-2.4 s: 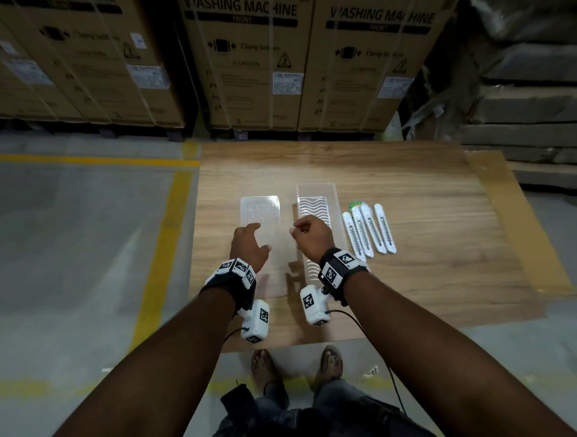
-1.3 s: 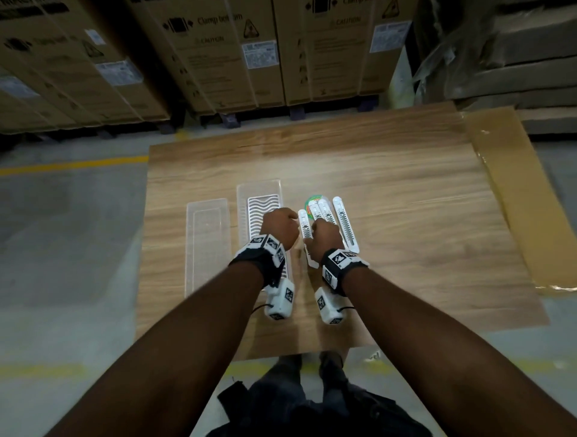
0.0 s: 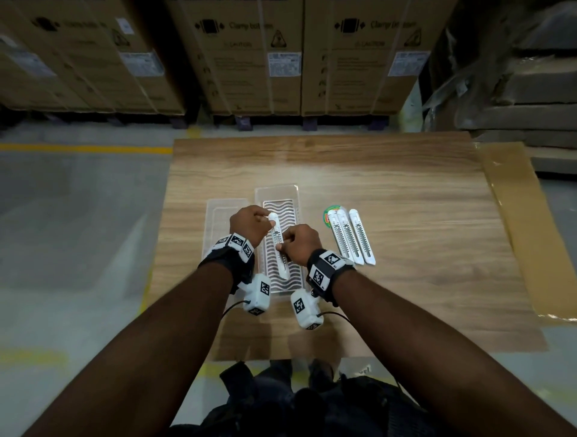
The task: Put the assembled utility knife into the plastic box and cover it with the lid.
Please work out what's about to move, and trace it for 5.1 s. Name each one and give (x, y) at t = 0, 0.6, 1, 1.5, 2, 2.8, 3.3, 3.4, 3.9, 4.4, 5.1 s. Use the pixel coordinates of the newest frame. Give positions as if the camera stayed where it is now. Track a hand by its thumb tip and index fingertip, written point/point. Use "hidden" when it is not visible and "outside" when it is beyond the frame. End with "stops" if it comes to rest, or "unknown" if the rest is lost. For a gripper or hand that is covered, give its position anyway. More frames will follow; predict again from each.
white utility knife: (341, 237) (341, 237) (341, 237) (341, 237) (339, 230) (332, 234) (319, 224) (310, 221) (278, 241) (281, 245) (282, 247)
left hand: (274, 222)/(270, 216) (262, 228)/(254, 220) (260, 230)/(255, 221) (260, 227)/(255, 221) (300, 222)/(303, 220) (321, 224)/(328, 219) (300, 207)/(303, 203) (297, 206)/(298, 202) (265, 230)/(269, 222) (265, 240)/(260, 223) (265, 241)/(260, 224)
right hand: (277, 245)/(287, 249) (266, 249)/(273, 254) (267, 249)/(275, 246) (273, 246)/(278, 246) (334, 241)/(339, 241) (333, 244)/(341, 238) (317, 231)/(323, 228) (311, 229)/(314, 223) (277, 248)/(283, 246) (280, 249)/(285, 249) (284, 251)/(287, 244)

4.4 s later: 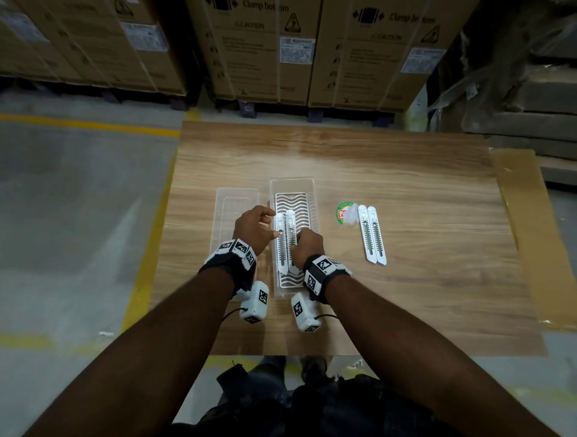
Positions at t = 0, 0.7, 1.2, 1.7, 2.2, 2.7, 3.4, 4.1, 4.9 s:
white utility knife: (292, 240) (293, 241) (312, 244) stops
white utility knife: (368, 233) (368, 233) (368, 233) (368, 233) (370, 231) (369, 230) (349, 214) (323, 241) (322, 240)
left hand: (279, 234)/(274, 216) (278, 235)/(273, 217) (282, 234)/(274, 214) (300, 230)/(293, 215) (299, 218)/(293, 208) (297, 219)/(292, 209) (294, 224)/(287, 215) (293, 237)/(284, 219) (297, 238)/(290, 217)
right hand: (292, 243)/(296, 243) (296, 246)/(299, 239) (302, 236)/(306, 236) (338, 235)/(341, 233) (372, 238)/(372, 235) (363, 242)/(375, 233) (337, 222)/(344, 218) (326, 247)/(327, 245) (328, 250)/(326, 247)

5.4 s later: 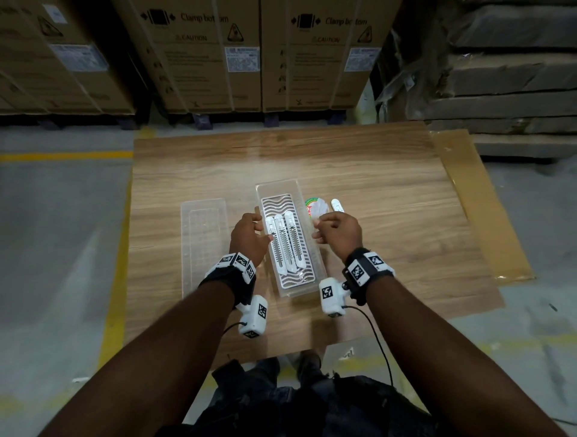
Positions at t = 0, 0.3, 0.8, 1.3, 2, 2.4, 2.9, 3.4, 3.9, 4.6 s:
white utility knife: (338, 207) (343, 219) (345, 220) (327, 221) (286, 231) (284, 234) (283, 237) stops
left hand: (271, 236)/(260, 219) (273, 234)/(259, 217) (272, 232)/(258, 217) (267, 223)/(260, 211) (263, 235)/(259, 224) (246, 233)/(246, 225) (244, 233)/(240, 226) (219, 235)/(214, 229) (188, 243)/(181, 238) (189, 262)/(181, 257)
right hand: (315, 223)/(319, 224) (343, 221)/(347, 224) (339, 231)/(350, 225) (324, 227)/(332, 223) (284, 239)/(291, 240) (275, 239)/(286, 245) (274, 245)/(286, 245) (277, 241)/(287, 240) (219, 229)/(229, 230) (216, 246)/(230, 249)

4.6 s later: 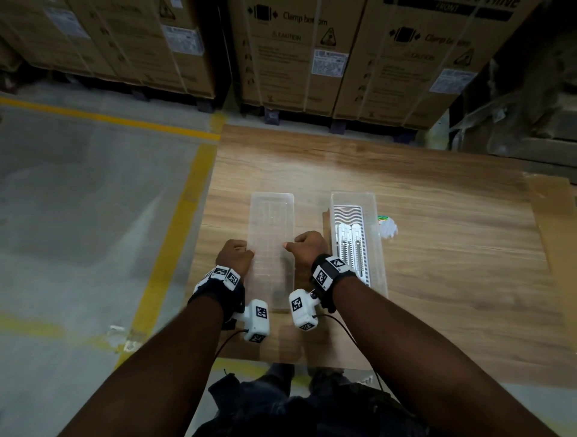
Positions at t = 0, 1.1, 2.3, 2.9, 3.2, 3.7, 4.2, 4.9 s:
clear plastic lid: (270, 250) (359, 250) (357, 249) (363, 254) (364, 254) (363, 257) (362, 256) (358, 252)
left hand: (252, 250)/(245, 244) (340, 252)/(331, 243) (335, 253)/(325, 246) (346, 295)/(333, 284) (347, 296)/(333, 283) (344, 299)/(330, 288) (345, 298)/(330, 282) (336, 259)/(331, 260)
right hand: (283, 242)/(294, 249) (380, 245)/(384, 238) (378, 244)/(382, 259) (380, 294)/(391, 294) (381, 294)/(391, 297) (380, 297)/(392, 302) (382, 297)/(394, 303) (379, 257)/(381, 267)

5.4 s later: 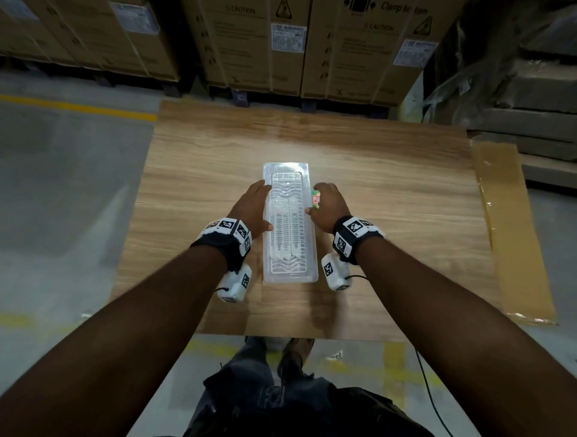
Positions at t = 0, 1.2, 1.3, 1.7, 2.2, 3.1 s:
left hand: (271, 228)/(265, 185) (264, 218)/(276, 164) (265, 218)/(276, 164) (270, 216)/(269, 176) (270, 221)/(262, 226) (278, 283)/(278, 231)
right hand: (307, 211)/(315, 192) (303, 208)/(292, 164) (304, 207)/(292, 164) (305, 206)/(307, 174) (307, 220)/(314, 229) (301, 278)/(308, 226)

